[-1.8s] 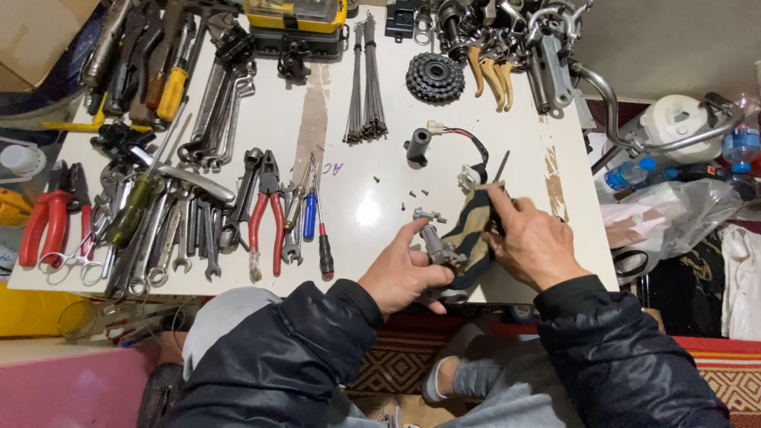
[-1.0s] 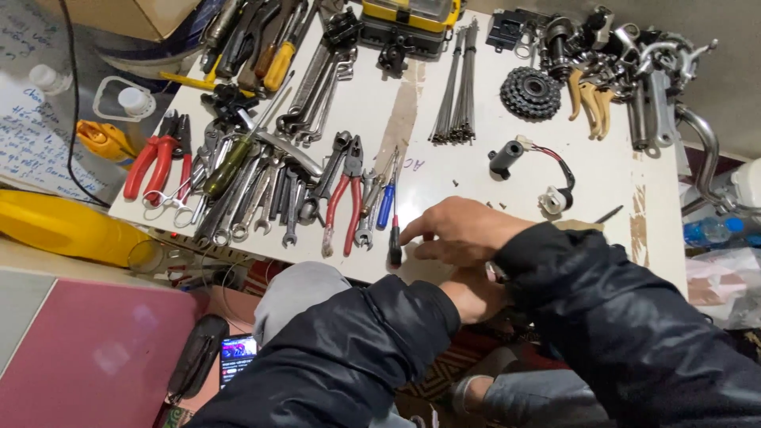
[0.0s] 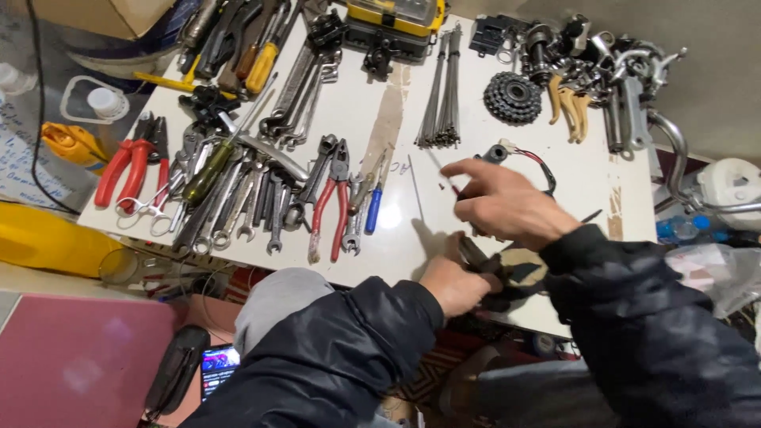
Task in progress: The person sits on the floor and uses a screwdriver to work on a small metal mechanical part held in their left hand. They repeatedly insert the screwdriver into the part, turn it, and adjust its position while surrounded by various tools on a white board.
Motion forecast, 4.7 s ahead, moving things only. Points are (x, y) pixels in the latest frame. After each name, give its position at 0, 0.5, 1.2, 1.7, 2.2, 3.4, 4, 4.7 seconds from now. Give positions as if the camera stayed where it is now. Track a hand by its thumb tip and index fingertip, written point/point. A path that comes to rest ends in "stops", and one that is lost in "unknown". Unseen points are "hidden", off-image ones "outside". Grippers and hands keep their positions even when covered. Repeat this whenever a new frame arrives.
grey metal ignition lock housing: (476, 256) (467, 230) (480, 227) (491, 232) stops
black and red screwdriver: (459, 193) (620, 281) (569, 314) (557, 299) (556, 302) (551, 294) stops
left hand: (492, 272)/(450, 229) (480, 240)/(435, 205) (499, 253)/(450, 192) (500, 229)/(465, 193) (491, 222)/(463, 192) (491, 222)/(465, 191) (489, 220)/(466, 188) (494, 224)/(465, 189)
right hand: (466, 214)/(441, 174) (660, 312)/(624, 277) (576, 333)/(557, 304) (565, 318)/(549, 291) (564, 325)/(550, 298) (558, 319)/(545, 292) stops

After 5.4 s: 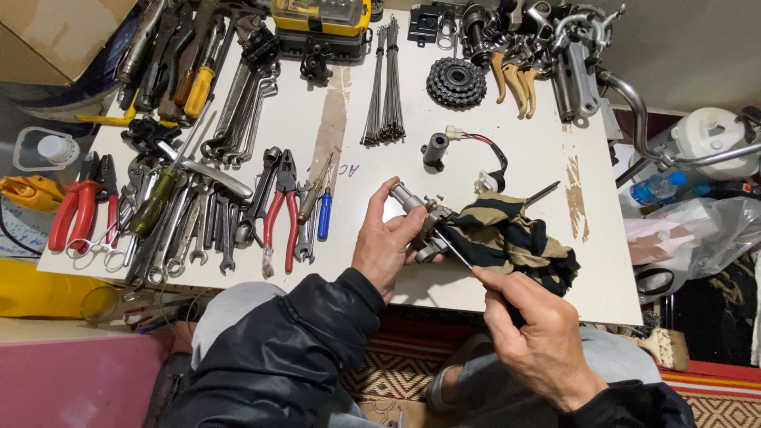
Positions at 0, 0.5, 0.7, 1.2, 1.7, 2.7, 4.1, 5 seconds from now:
grey metal ignition lock housing: (423, 218) (417, 213) (420, 214) (407, 212) (395, 219) (418, 234) stops
black and red screwdriver: (478, 273) (476, 272) (475, 271) (467, 271) (497, 263) (467, 225) (509, 278) (480, 269)
black and tan striped cloth: (510, 240) (510, 240) (510, 240) (510, 240) (510, 240) (513, 231) (550, 237) (550, 237)
left hand: (422, 209)/(398, 179) (414, 204)/(390, 175) (417, 205)/(397, 176) (402, 202)/(380, 175) (387, 204)/(382, 189) (403, 212)/(405, 207) (397, 213)/(410, 212) (400, 215)/(415, 218)
right hand: (492, 294)/(475, 272) (490, 297)/(475, 273) (489, 293)/(474, 269) (481, 290)/(465, 269) (493, 289)/(500, 252) (463, 250)/(461, 244) (533, 308)/(516, 283) (495, 290)/(492, 290)

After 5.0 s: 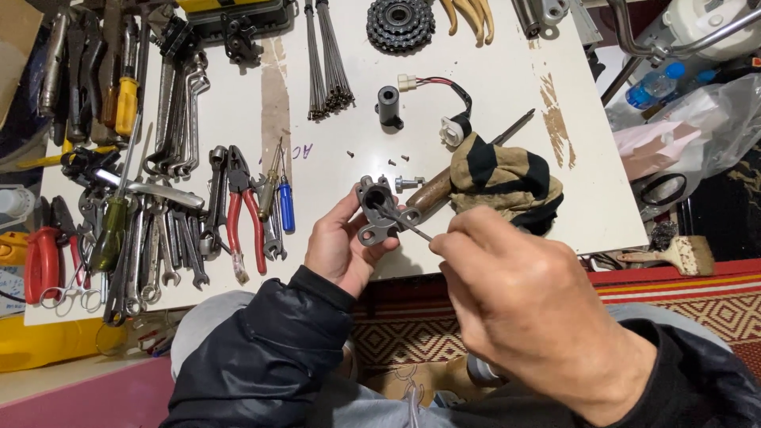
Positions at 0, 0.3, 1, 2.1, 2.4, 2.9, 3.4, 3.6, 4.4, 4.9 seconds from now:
black and red screwdriver: (429, 239) (432, 232) (433, 235) (443, 238) (441, 241) (431, 253) (418, 259) (416, 259) (418, 255) (430, 246)
right hand: (451, 258)/(446, 259) (425, 253)/(426, 228) (431, 250)/(430, 239) (443, 255)/(442, 243) (438, 263)/(437, 252) (433, 283)/(424, 268) (446, 301)/(416, 276) (443, 320)/(416, 281) (450, 314)/(423, 286) (436, 283)/(427, 269)

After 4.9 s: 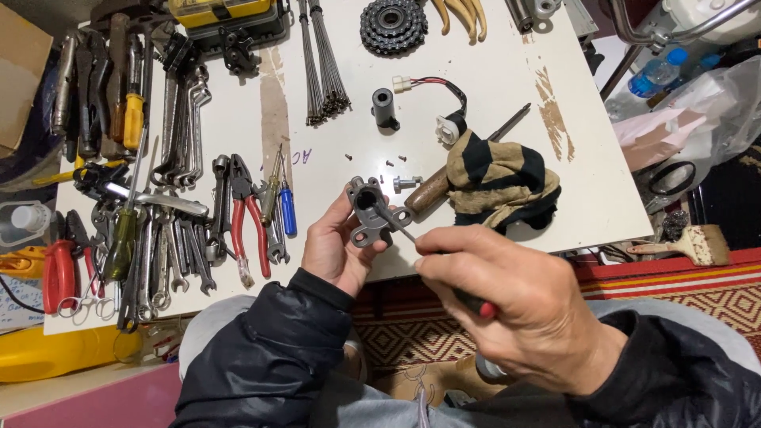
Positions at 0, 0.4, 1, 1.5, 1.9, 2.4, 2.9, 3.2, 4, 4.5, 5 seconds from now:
grey metal ignition lock housing: (372, 210) (375, 213) (378, 219) (377, 234) (377, 239) (377, 239) (376, 239) (380, 240) (376, 240) stops
black and red screwdriver: (422, 250) (431, 247) (429, 246) (419, 234) (410, 233) (408, 228) (412, 226) (404, 232) (401, 231) (410, 231) (413, 230)
left hand: (351, 192)/(369, 187) (352, 193)/(369, 189) (354, 199)/(378, 197) (354, 213)/(378, 211) (355, 218)/(380, 217) stops
right hand: (430, 286)/(420, 272) (436, 276)/(427, 264) (430, 270)/(425, 249) (415, 255)/(420, 223) (410, 250)/(413, 225) (408, 246)/(413, 223) (410, 244)/(422, 223) (401, 251)/(406, 227) (401, 250)/(403, 230) (408, 249)/(410, 224) (412, 249)/(415, 226)

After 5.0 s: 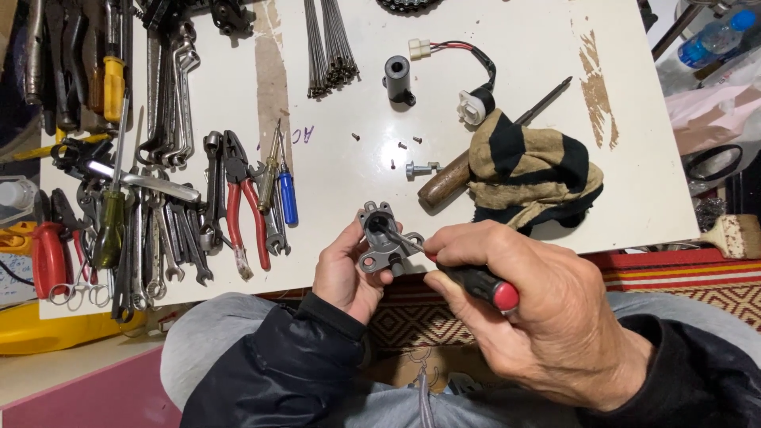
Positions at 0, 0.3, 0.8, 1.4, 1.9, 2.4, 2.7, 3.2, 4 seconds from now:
black and red screwdriver: (434, 258) (435, 256) (436, 256) (441, 255) (430, 258) (427, 261) (419, 275) stops
right hand: (431, 281)/(437, 255) (432, 280)/(438, 253) (435, 281)/(439, 252) (440, 281)/(449, 250) (430, 284)/(431, 258) (429, 285)/(425, 258) (431, 314)/(429, 287) (418, 313)/(425, 286) (430, 317)/(430, 295)

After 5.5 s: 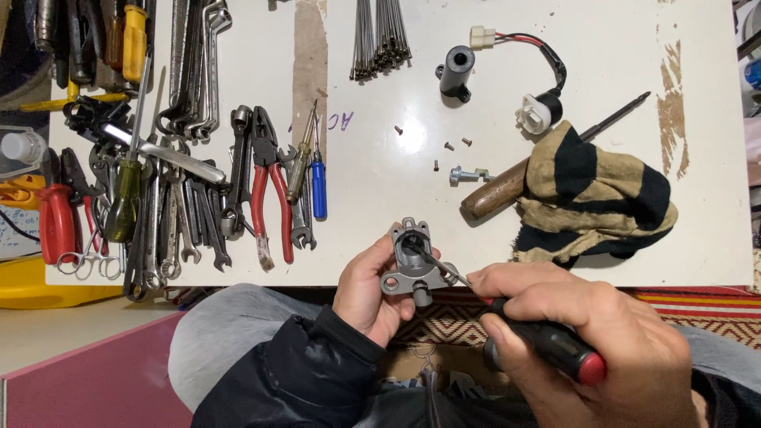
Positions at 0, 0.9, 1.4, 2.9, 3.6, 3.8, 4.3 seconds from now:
black and red screwdriver: (489, 300) (489, 302) (490, 293) (491, 283) (501, 295) (495, 302) (484, 313)
right hand: (488, 316)/(507, 304) (486, 317)/(506, 303) (484, 304)/(517, 293) (484, 292)/(518, 278) (494, 303)/(535, 300) (485, 310)/(517, 315) (475, 315)/(506, 321)

